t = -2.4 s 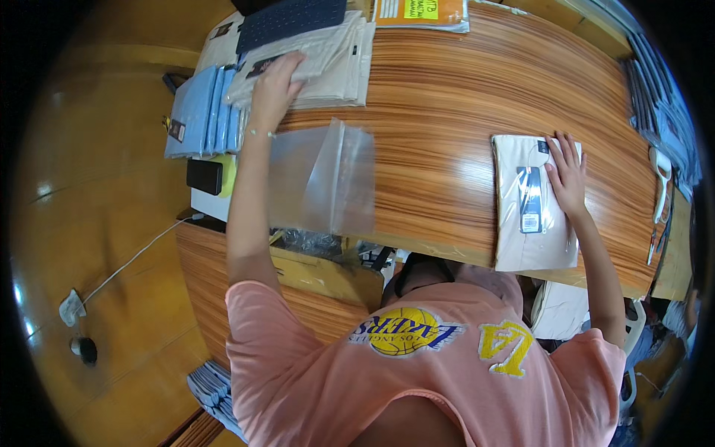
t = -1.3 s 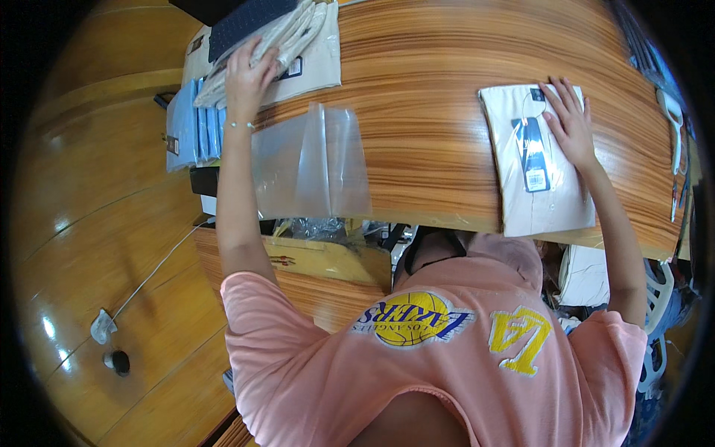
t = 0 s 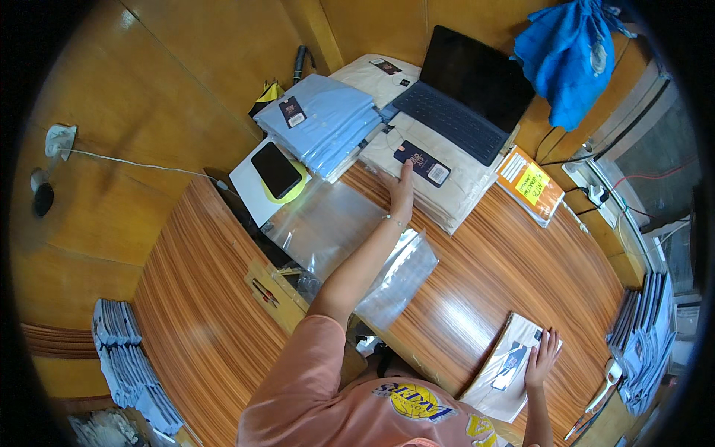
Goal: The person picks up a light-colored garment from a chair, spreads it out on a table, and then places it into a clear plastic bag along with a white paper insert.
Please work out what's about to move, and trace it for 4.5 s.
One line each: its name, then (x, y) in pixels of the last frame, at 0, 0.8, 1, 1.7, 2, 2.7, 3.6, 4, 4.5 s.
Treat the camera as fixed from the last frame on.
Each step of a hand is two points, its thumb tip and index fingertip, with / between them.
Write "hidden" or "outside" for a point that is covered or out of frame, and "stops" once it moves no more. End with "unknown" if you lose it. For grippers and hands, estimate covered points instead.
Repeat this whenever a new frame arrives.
bagged folded cream shirt: (506, 368) (506, 368) (506, 368) (506, 368) (506, 368) (515, 364) (512, 299) (359, 35) (368, 75)
left hand: (407, 161)/(380, 163) (317, 181)/(313, 179) (301, 159)/(314, 158) (364, 215)/(355, 197) (452, 306)/(457, 290) (486, 373)/(486, 362) (466, 293)/(473, 259) (353, 36)/(332, 22) (355, 74)/(342, 61)
right hand: (536, 349)/(547, 331) (537, 348)/(549, 332) (538, 346)/(549, 329) (537, 346)/(548, 330) (537, 345)/(549, 329) (574, 353)/(580, 345) (549, 398)/(558, 395) (524, 316)/(542, 307) (519, 316)/(535, 305)

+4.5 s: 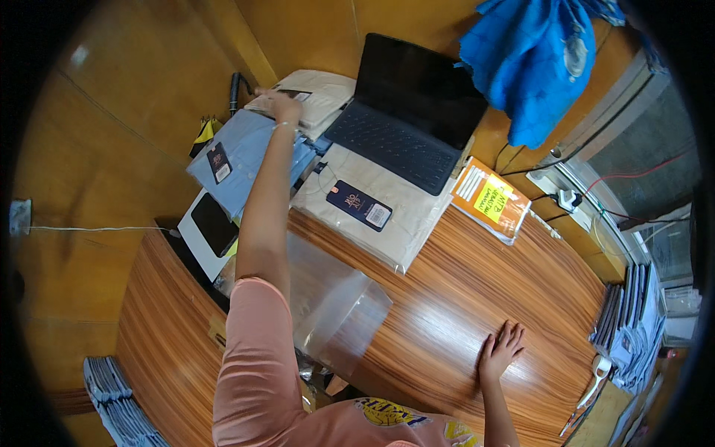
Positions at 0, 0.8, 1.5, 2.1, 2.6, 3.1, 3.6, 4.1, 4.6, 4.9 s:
bagged folded cream shirt: (306, 97) (305, 94) (314, 93) (333, 99) stops
left hand: (293, 97)/(278, 84) (325, 116)/(328, 103) (322, 123)/(328, 119) (326, 109)/(333, 98) (391, 100)/(383, 59) (479, 307)/(486, 287) (473, 291)/(478, 273) (534, 407)/(550, 399) (466, 408)/(464, 402) (462, 414)/(446, 411)
right hand: (493, 336)/(510, 323) (494, 338)/(511, 324) (493, 338)/(509, 324) (494, 338)/(511, 325) (483, 339)/(503, 326) (480, 319)/(495, 308) (518, 440)/(529, 438) outside outside outside

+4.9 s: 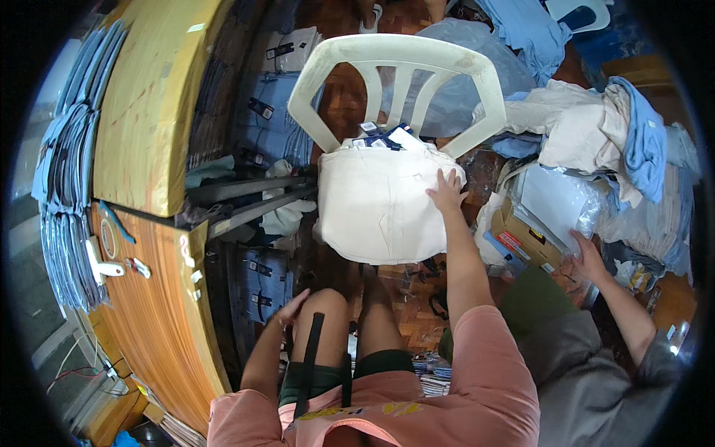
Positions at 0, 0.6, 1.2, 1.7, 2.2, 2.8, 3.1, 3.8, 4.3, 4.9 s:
loose cream long-sleeved shirt: (385, 203) (388, 201) (384, 206) (352, 262) (348, 62) outside (176, 445) (186, 403) (184, 375) (199, 364)
left hand: (309, 289)/(320, 299) (330, 165)/(331, 161) (327, 238)/(325, 227) (286, 351)/(287, 342) (236, 261)/(235, 243) outside unknown
right hand: (429, 191)/(442, 168) (452, 175)/(457, 170) (445, 207)/(447, 178) (449, 225)/(448, 217) (537, 215)/(540, 205) outside unknown

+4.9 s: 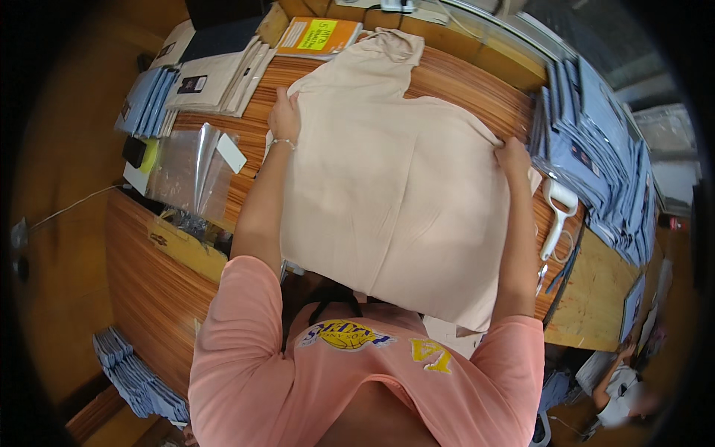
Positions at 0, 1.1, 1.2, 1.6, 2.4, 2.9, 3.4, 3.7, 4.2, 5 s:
loose cream long-sleeved shirt: (391, 196) (367, 183) (366, 184) (409, 262) stops
left hand: (297, 92)/(287, 94) (284, 209)/(276, 185) (283, 211)/(274, 187) (290, 222)/(277, 200) (394, 241)/(407, 221) (389, 379)/(402, 377) (430, 351)/(441, 345) (437, 372)/(446, 369) (455, 380)/(460, 381) (399, 389)/(404, 380)
right hand: (502, 149)/(502, 143) (477, 285)/(497, 270) (476, 289)/(495, 274) (474, 269)/(490, 250) (359, 311)/(365, 296) (348, 362)/(351, 361) (404, 407)/(405, 405) (371, 373)/(370, 372) (368, 387)/(367, 384) (414, 417)/(412, 425)

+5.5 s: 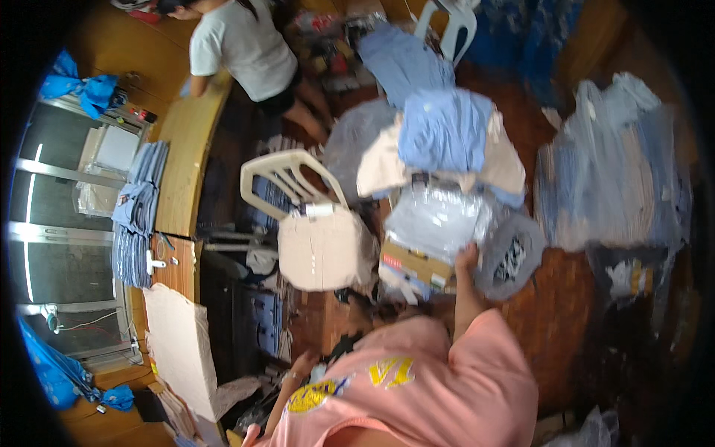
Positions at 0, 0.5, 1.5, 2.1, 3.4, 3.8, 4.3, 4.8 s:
clear plastic bag: (439, 219) (426, 241) (392, 270) (416, 264) (336, 272) (337, 259) (386, 240) (376, 242)
white paper insert: (432, 219) (417, 238) (401, 268) (425, 266) (328, 282) (331, 264) (392, 251) (382, 255)
left hand: (319, 363)/(317, 358) (410, 260)/(411, 256) (331, 266)/(343, 266) (354, 258)/(360, 259) (341, 243)/(342, 241) (310, 258)/(304, 253) (326, 209)/(336, 213) (316, 214)/(316, 213)
right hand: (458, 249)/(464, 245) (417, 279)/(420, 272) (452, 249)/(452, 237) (478, 253)/(477, 242) (385, 224)/(374, 209) (376, 211)/(375, 215) (442, 193)/(437, 193) (439, 200)/(439, 189)

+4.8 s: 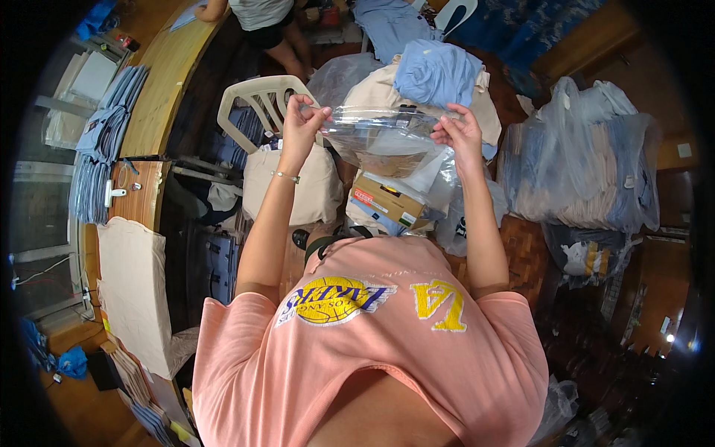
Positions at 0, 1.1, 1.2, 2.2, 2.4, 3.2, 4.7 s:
clear plastic bag: (382, 141) (392, 151) (391, 151) (381, 215) (362, 227) (346, 203) (415, 248)
white paper insert: (383, 156) (398, 150) (397, 150) hidden hidden (350, 206) (230, 167)
left hand: (326, 107)/(325, 106) (331, 122)/(330, 117) (330, 123)/(329, 119) (358, 225)/(359, 222) (349, 233)/(343, 229) (340, 220)/(341, 213) (236, 179)/(242, 169)
right hand: (444, 117)/(445, 110) (442, 134)/(442, 129) (445, 132)/(446, 129) (385, 216)/(378, 204) (366, 221)/(365, 222) (355, 193)/(351, 197) (409, 261)/(408, 248)

